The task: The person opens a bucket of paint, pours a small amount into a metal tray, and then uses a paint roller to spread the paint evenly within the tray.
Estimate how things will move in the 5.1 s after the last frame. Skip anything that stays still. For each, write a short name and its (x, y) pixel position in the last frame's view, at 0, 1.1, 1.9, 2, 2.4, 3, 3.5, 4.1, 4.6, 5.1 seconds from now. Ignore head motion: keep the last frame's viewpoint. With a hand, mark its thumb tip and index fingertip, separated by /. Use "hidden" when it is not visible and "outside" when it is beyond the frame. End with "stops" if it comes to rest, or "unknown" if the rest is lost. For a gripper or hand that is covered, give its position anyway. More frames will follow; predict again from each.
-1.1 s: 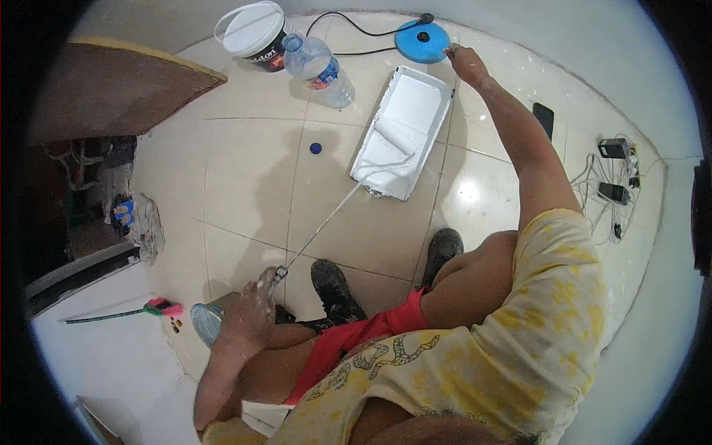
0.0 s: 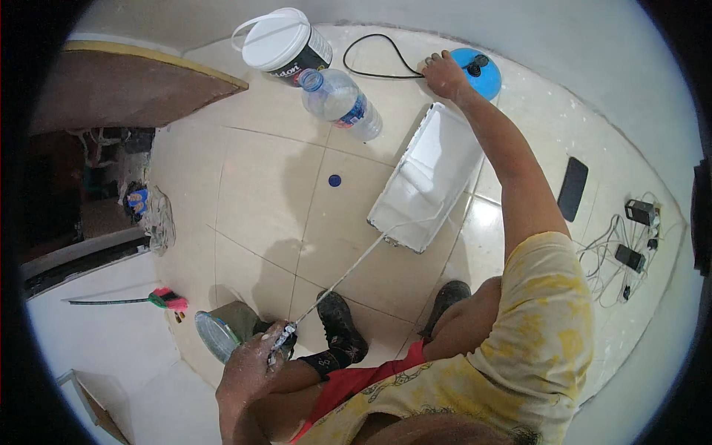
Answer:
long-handled paint roller: (358, 263) (359, 254) (354, 254) (366, 247) (366, 239) (375, 246) (369, 250) (363, 248) (371, 256) (373, 249)
white paint tray: (428, 178) (428, 178) (428, 178) (428, 178) (428, 178) (428, 178) (434, 181) (440, 165) (462, 170) (433, 161)
round blue kettle base with black cord: (473, 75) (583, 321) (581, 307) (587, 316) (591, 329) stops
black smartphone with charging cable: (572, 188) (572, 188) (572, 188) (572, 188) (572, 188) (574, 258) hidden hidden (571, 271) (571, 271)
left hand: (279, 353)/(281, 323) (265, 326)/(271, 298) (261, 337)/(266, 308) (262, 329)/(268, 301) (259, 322)/(266, 294) (266, 332)/(278, 310) (269, 331)/(274, 302) (278, 330)/(280, 302) (293, 325)/(298, 296) (294, 324)/(296, 294)
right hand: (432, 76)/(429, 67) (608, 255)/(622, 249) (559, 313)/(564, 306) (566, 315)/(570, 307) (555, 228)/(562, 220) (572, 276)/(576, 273) (488, 122)/(489, 119) (508, 160)/(512, 164) (500, 217)/(497, 224) (420, 220)/(414, 225)

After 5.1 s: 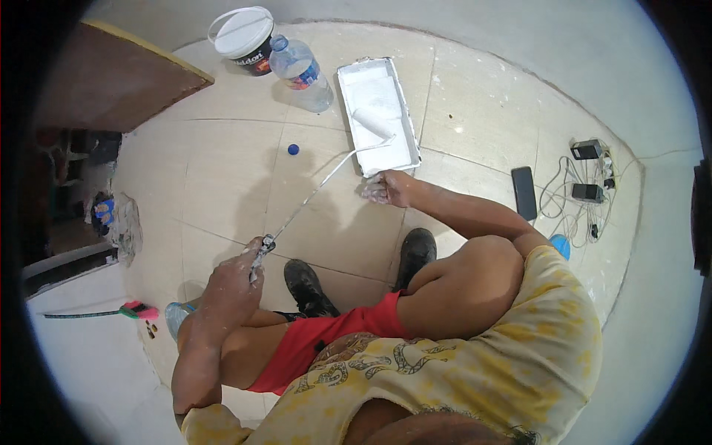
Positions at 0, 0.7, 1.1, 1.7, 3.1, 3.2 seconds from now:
long-handled paint roller: (327, 180) (321, 195) (305, 188) (298, 190) (315, 164) (315, 155)
white paint tray: (378, 117) (371, 123) (359, 119) (352, 120) stops
clear plastic water bottle: (301, 75) (301, 75) (301, 75) (291, 62) (546, 93) (548, 92)
left hand: (256, 267)/(257, 236) (256, 283)/(256, 248) (243, 284)/(240, 247) (244, 276)/(240, 247) (269, 234)/(268, 198) (268, 240)/(269, 205)
right hand: (372, 174)/(367, 179) (405, 144)/(406, 147) (378, 148)/(376, 152) (289, 75)/(303, 32) (526, 83)/(550, 81) (528, 84)/(552, 82)

